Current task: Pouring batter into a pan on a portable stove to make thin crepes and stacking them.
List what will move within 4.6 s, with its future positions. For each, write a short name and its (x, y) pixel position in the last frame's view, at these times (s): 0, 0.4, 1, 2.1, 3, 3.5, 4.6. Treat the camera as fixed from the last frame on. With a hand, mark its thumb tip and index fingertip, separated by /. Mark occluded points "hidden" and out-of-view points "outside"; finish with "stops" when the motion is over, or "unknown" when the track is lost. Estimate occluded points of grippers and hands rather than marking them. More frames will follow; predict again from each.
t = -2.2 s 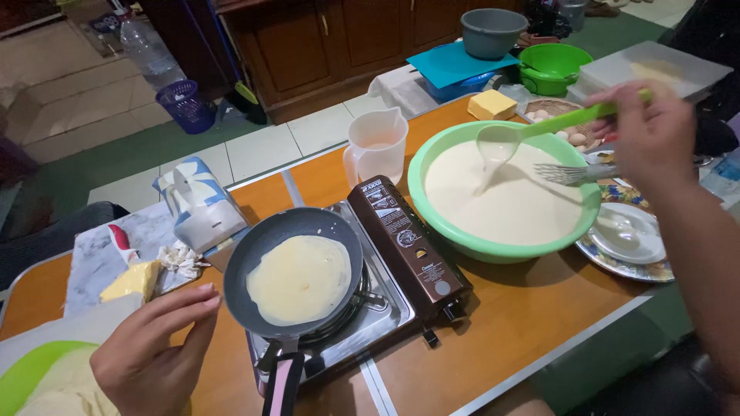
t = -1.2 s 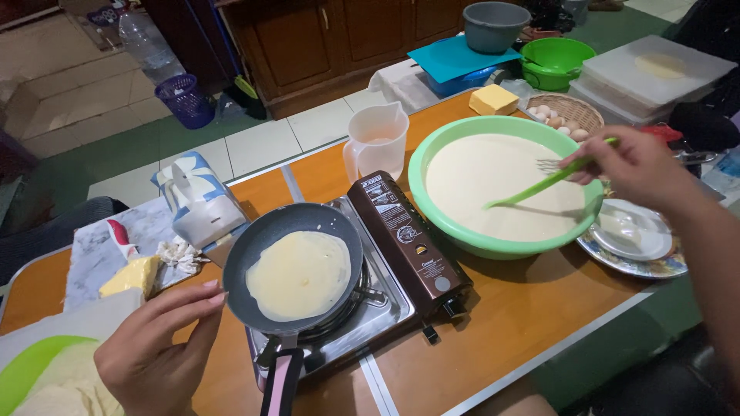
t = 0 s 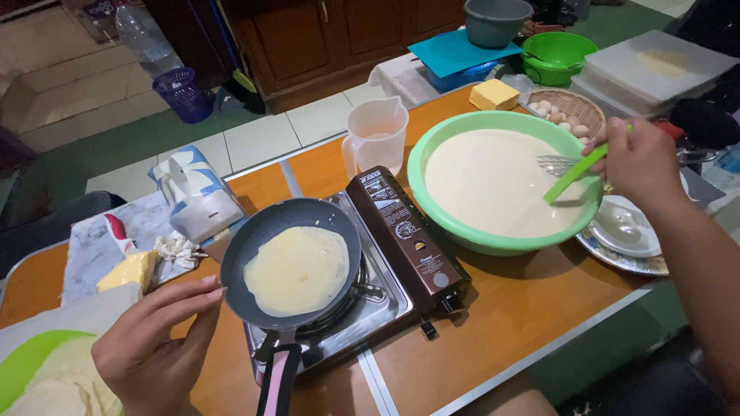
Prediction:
green plastic ladle: (575, 173) (546, 162) (530, 131) (497, 166) (459, 187) (449, 191) (456, 185)
metal wire whisk: (569, 166) (569, 166) (569, 166) (569, 166) (541, 213) (534, 153) (564, 150)
left hand: (217, 297)/(211, 287) (216, 297)/(210, 290) (214, 299)/(208, 292) (468, 230)/(467, 183) (464, 191)/(456, 179) (460, 210)/(450, 203) (463, 210)/(455, 207)
right hand: (612, 120)/(599, 146) (635, 112)/(612, 130) (583, 120)/(571, 127) (508, 162)/(506, 150) (514, 210)/(533, 176) (555, 162)/(557, 144) (574, 162)/(585, 150)

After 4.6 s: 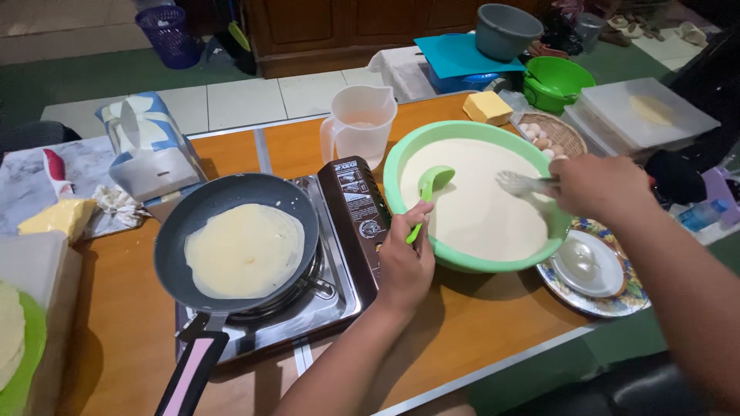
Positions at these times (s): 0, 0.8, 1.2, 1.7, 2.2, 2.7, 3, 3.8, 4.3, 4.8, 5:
green plastic ladle: (425, 196) (428, 197) (425, 194) (422, 190) (422, 189) (423, 189) (422, 190) (421, 185) stops
metal wire whisk: (536, 185) (525, 231) (518, 185) (486, 211) (504, 181) (518, 186) (533, 209) (484, 182) (503, 166) (473, 205) (505, 224)
right hand: (547, 198)/(561, 188) (547, 234)/(556, 223) (534, 196)/(550, 187) (505, 219)/(513, 207) (519, 190)/(535, 179) (542, 180)/(545, 174) (539, 200)/(552, 186) (494, 189)/(509, 181) (515, 173)/(529, 161) (491, 215)/(499, 207) (529, 235)/(533, 221)

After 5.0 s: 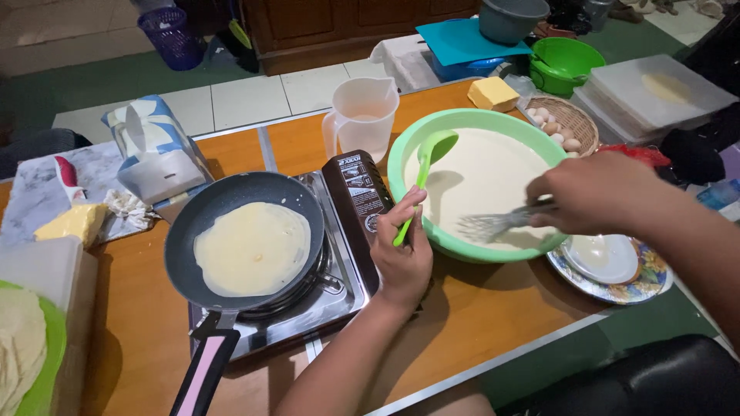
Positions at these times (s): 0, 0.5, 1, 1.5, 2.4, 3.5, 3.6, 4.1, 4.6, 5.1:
metal wire whisk: (511, 218) (564, 185) (499, 148) (518, 148) (485, 198) (435, 186) (438, 196) (538, 222) (538, 167) (478, 193)
right hand: (537, 227)/(541, 211) (586, 200)/(598, 181) (515, 157)/(523, 144) (541, 152)/(544, 142) (496, 200)/(520, 187) (473, 181)/(473, 180) (478, 194)/(478, 195) (565, 234)/(569, 217) (557, 174)/(566, 153) (495, 202)/(504, 190)

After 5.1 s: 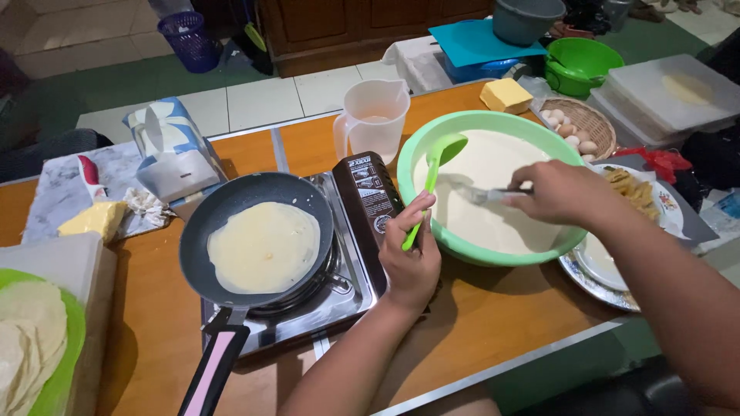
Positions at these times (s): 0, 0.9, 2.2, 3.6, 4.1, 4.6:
metal wire whisk: (490, 195) (514, 171) (548, 177) (512, 169) (505, 207) (575, 166)
right hand: (507, 205)/(517, 193) (525, 180)/(541, 173) (581, 177)/(585, 174) (522, 178)/(536, 171) (527, 210)/(541, 218) (622, 188)/(633, 183)

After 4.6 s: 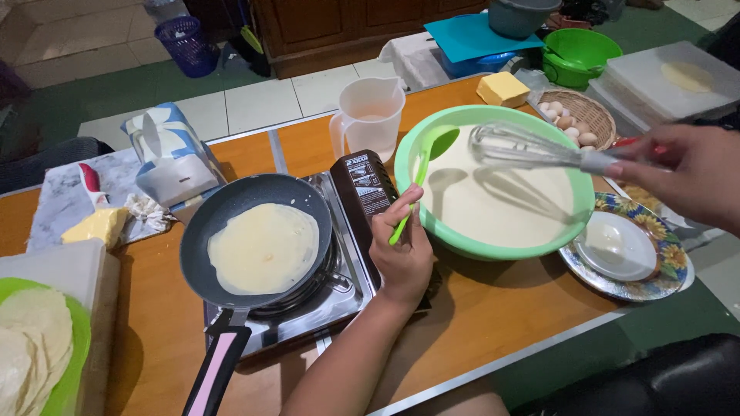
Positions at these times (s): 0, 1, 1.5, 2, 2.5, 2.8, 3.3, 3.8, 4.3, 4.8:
metal wire whisk: (569, 157) (474, 181) (542, 219) (563, 181) (500, 166) (502, 207) (522, 186) (528, 155) (548, 198) (480, 191)
right hand: (616, 178)/(627, 172) (490, 190)/(493, 182) (574, 226)/(575, 211) (598, 186)/(604, 171) (510, 173)/(519, 164) (523, 210)/(526, 200) (542, 191)/(549, 182) (543, 156)/(552, 149) (562, 190)/(563, 170) (492, 196)/(506, 181)

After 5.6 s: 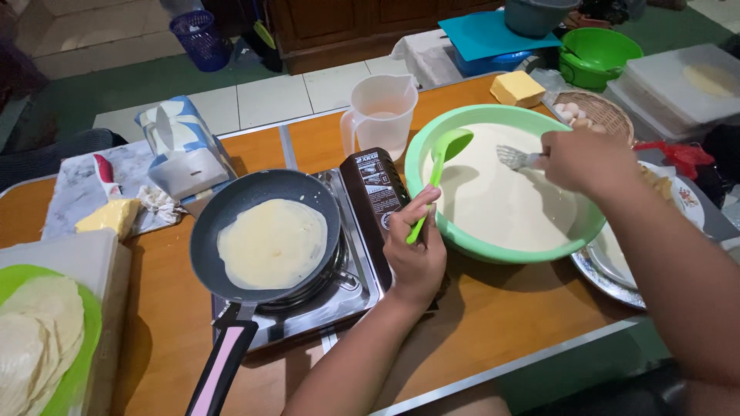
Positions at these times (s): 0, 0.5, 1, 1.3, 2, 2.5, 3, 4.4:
metal wire whisk: (528, 159) (512, 210) (569, 192) (525, 168) (561, 194) (505, 197) (537, 166) (553, 173)
right hand: (536, 167)/(548, 158) (534, 218)/(538, 207) (598, 200)/(612, 186) (542, 179)/(554, 168) (579, 177)/(577, 165) (520, 202)/(535, 185) (548, 171)/(563, 160) (574, 186)/(589, 172)

